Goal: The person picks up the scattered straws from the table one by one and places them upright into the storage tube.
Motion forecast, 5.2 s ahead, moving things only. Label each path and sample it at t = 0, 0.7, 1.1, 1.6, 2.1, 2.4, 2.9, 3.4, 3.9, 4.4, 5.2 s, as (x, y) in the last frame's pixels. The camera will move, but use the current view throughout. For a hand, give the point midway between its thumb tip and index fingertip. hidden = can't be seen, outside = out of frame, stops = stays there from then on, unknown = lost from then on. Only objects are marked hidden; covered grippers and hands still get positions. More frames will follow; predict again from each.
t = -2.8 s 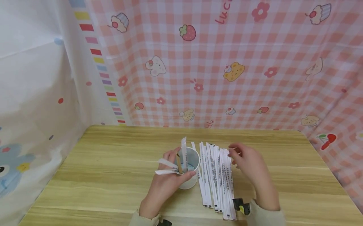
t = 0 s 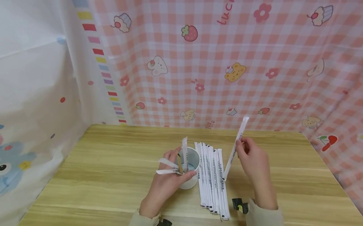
white paper-wrapped straw: (235, 148) (236, 141) (232, 143) (230, 143) (226, 143) (224, 144) (220, 145) (224, 143) (212, 146) (192, 157) (184, 166)
right hand: (234, 141) (233, 140) (229, 141) (228, 141) (224, 141) (223, 141) (219, 142) (223, 142) (211, 145) (192, 161) (195, 159)

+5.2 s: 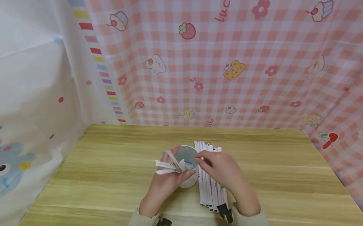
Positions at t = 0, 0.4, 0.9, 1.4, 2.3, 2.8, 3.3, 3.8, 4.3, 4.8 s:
white paper-wrapped straw: hidden (224, 182) (224, 182) (224, 182) (223, 183) (223, 183) (222, 182) (224, 180) (225, 178) (230, 164)
right hand: (194, 158) (211, 150) (213, 151) (215, 157) (214, 168) (215, 167) (215, 171) (217, 169) (219, 167) (223, 154)

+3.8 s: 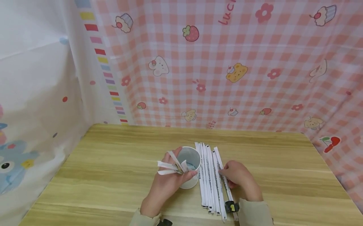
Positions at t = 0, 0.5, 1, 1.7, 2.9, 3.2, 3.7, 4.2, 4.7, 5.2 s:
white paper-wrapped straw: (225, 182) (227, 179) (231, 166) (231, 143) (207, 149) (205, 151) (203, 153) stops
right hand: (218, 171) (220, 168) (225, 156) (223, 147) (202, 154) (200, 157) stops

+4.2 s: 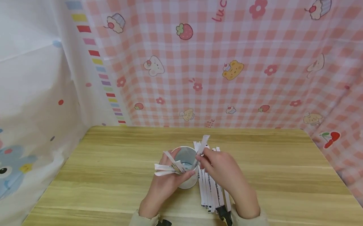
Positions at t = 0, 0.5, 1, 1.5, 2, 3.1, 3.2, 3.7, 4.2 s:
white paper-wrapped straw: (200, 153) (199, 153) (199, 153) (199, 152) (199, 153) (195, 141) stops
right hand: (197, 158) (197, 158) (197, 159) (197, 158) (197, 159) (219, 164) (220, 166) (218, 170) (219, 170)

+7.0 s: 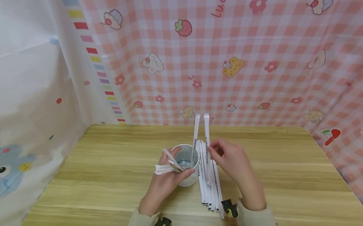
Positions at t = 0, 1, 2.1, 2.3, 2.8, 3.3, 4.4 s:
white paper-wrapped straw: (208, 148) (205, 145) (207, 141) (202, 144) (198, 149) (199, 145) (192, 140)
right hand: (206, 148) (204, 145) (206, 145) (200, 150) (196, 156) stops

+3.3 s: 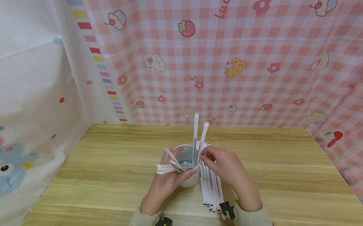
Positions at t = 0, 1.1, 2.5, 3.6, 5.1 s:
white paper-wrapped straw: (201, 146) (194, 140) stops
white paper-wrapped straw: hidden hidden (218, 181) (216, 181) (220, 164)
right hand: (199, 156) (197, 156) (204, 155) (215, 172) (217, 153)

